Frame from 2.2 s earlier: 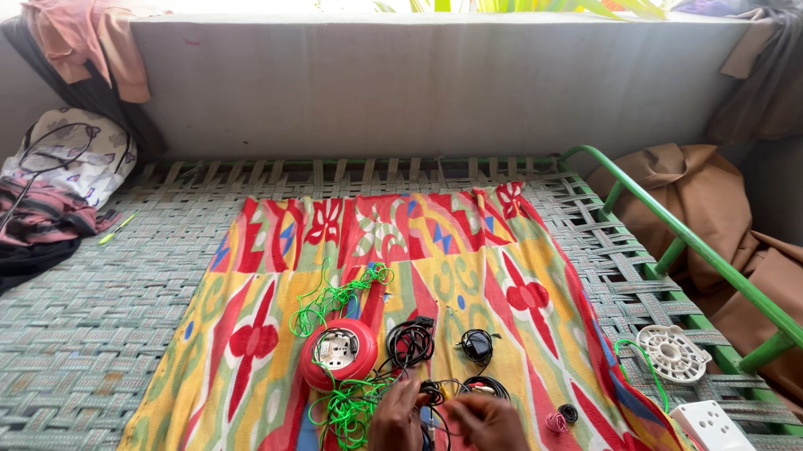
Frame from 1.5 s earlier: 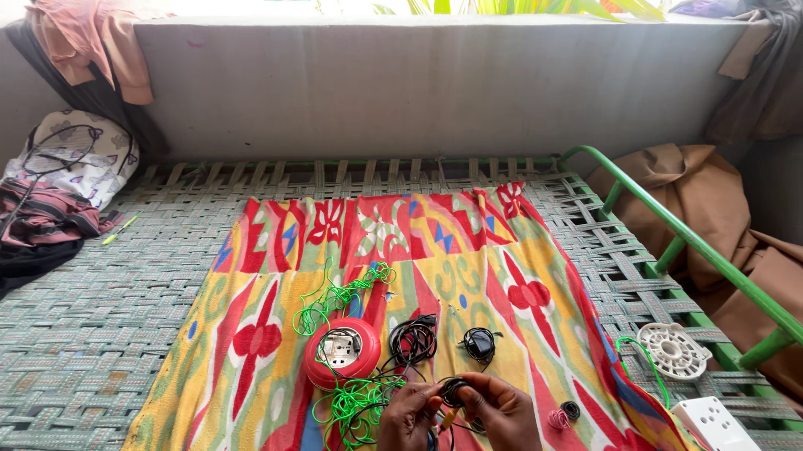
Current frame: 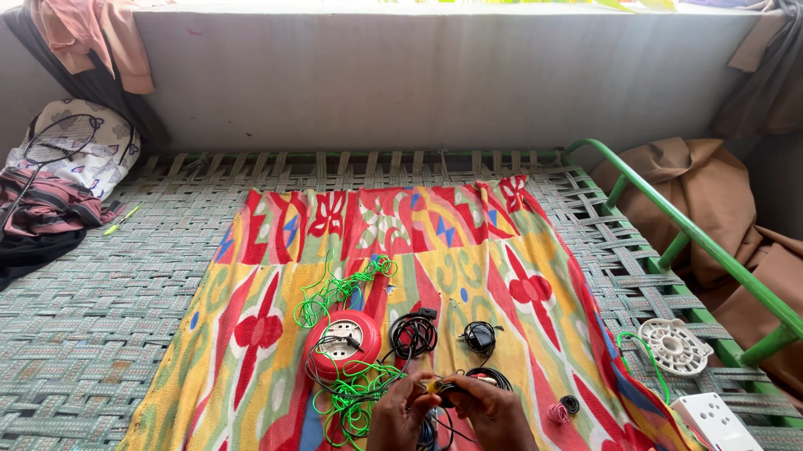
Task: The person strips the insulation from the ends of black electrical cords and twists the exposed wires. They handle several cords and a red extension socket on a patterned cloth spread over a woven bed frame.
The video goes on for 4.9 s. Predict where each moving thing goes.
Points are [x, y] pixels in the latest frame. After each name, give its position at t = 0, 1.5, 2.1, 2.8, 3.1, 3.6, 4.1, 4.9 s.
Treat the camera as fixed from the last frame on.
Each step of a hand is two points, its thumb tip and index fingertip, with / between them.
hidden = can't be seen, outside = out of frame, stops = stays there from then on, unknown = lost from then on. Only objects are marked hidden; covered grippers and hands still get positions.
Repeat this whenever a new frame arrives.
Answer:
black cable with yellow plug: [442, 391] [453, 388] [447, 391] [507, 362] [489, 367] [511, 367] [537, 357] [498, 365]
left hand: [434, 398]/[431, 382] [449, 411]/[436, 380] [446, 400]/[443, 377] [399, 393]/[346, 351] [390, 386]/[384, 361] [397, 374]/[397, 363] [357, 395]/[350, 382] [404, 416]/[405, 399]
right hand: [455, 399]/[449, 380] [465, 392]/[466, 374] [460, 400]/[449, 374] [517, 368]/[521, 345] [499, 374]/[499, 351] [526, 373]/[521, 352] [548, 360]/[546, 344] [511, 369]/[506, 350]

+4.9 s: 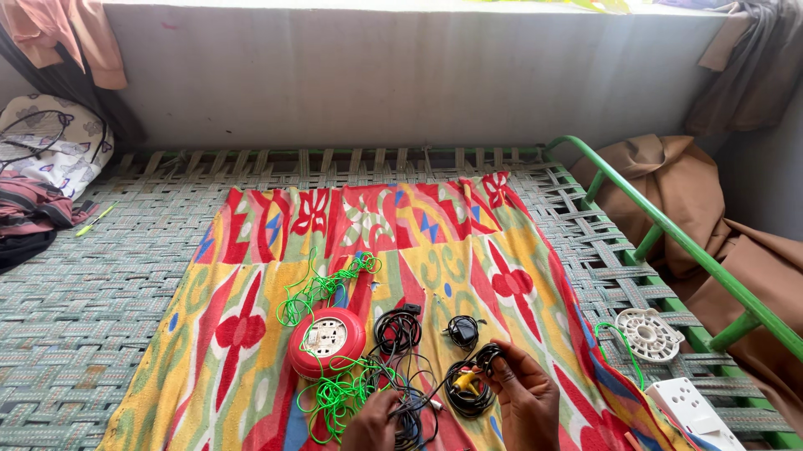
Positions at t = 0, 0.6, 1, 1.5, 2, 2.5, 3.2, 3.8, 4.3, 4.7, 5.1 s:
black cable with yellow plug: [487, 358] [423, 394] [427, 398] [405, 371] [413, 372] [440, 374] [440, 370] [434, 384] [444, 371] [424, 375] [435, 385]
left hand: [394, 410]/[395, 394] [409, 398]/[405, 388] [431, 423]/[445, 396] [393, 373]/[394, 355] [410, 374]/[404, 355] [399, 382]/[395, 381] [422, 388]/[423, 362] [418, 394]/[422, 374] [428, 384]/[426, 363] [415, 379]/[413, 362] [426, 390]/[429, 371]
right hand: [499, 361]/[494, 343] [435, 395]/[429, 376] [426, 396]/[421, 383] [429, 392]/[431, 371] [442, 398]/[443, 363] [454, 383]/[448, 358] [449, 380]/[447, 366] [432, 400]/[436, 373] [455, 377]/[450, 362] [434, 391]/[430, 386] [437, 392]/[435, 368]

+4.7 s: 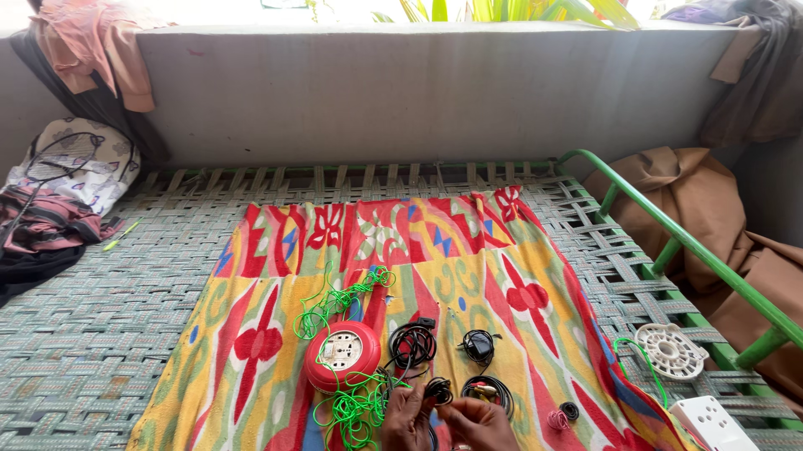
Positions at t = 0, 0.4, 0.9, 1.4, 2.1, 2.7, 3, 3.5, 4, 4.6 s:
black cable with yellow plug: [438, 392] [448, 403] [449, 400] [460, 399] [452, 393] [462, 388] [455, 386] [467, 405] [469, 407] [475, 368]
left hand: [429, 396]/[426, 378] [439, 408]/[443, 388] [444, 410]/[444, 387] [443, 402]/[443, 382] [444, 408]/[441, 385] [459, 413]/[446, 376] [448, 398]/[444, 378] [466, 415]/[453, 399] [424, 381]/[431, 373] [450, 430]/[450, 395]
right hand: [448, 409]/[444, 404] [451, 410]/[448, 385] [457, 405]/[451, 388] [469, 403]/[466, 383] [453, 404]/[460, 400] [470, 389]/[469, 371] [466, 393]/[461, 378] [480, 408]/[471, 382] [480, 418]/[471, 391] [488, 373]/[485, 354]

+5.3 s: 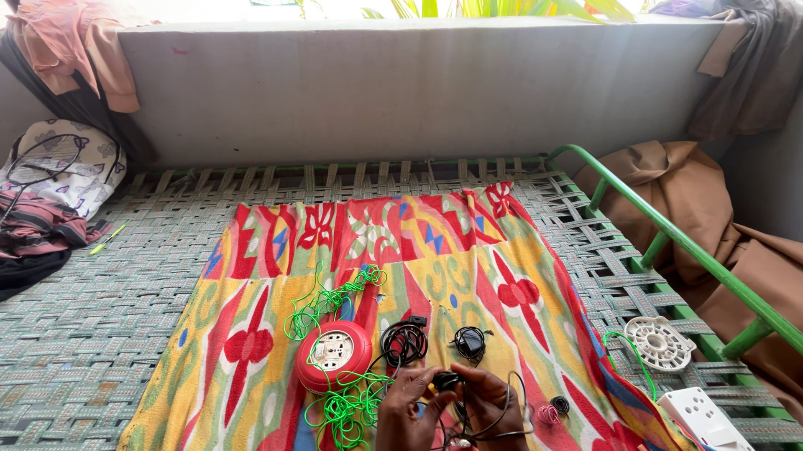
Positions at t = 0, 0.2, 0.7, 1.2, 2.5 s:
black cable with yellow plug: [445, 381] [442, 384] [401, 364] [431, 381] [446, 381]
left hand: [453, 397]/[439, 363] [446, 399]/[441, 371] [399, 371]/[396, 353] [426, 385]/[422, 356] [438, 396]/[433, 372]
right hand: [462, 389]/[457, 370] [455, 392]/[453, 373] [433, 428]/[432, 401] [444, 391]/[442, 365] [453, 396]/[449, 369]

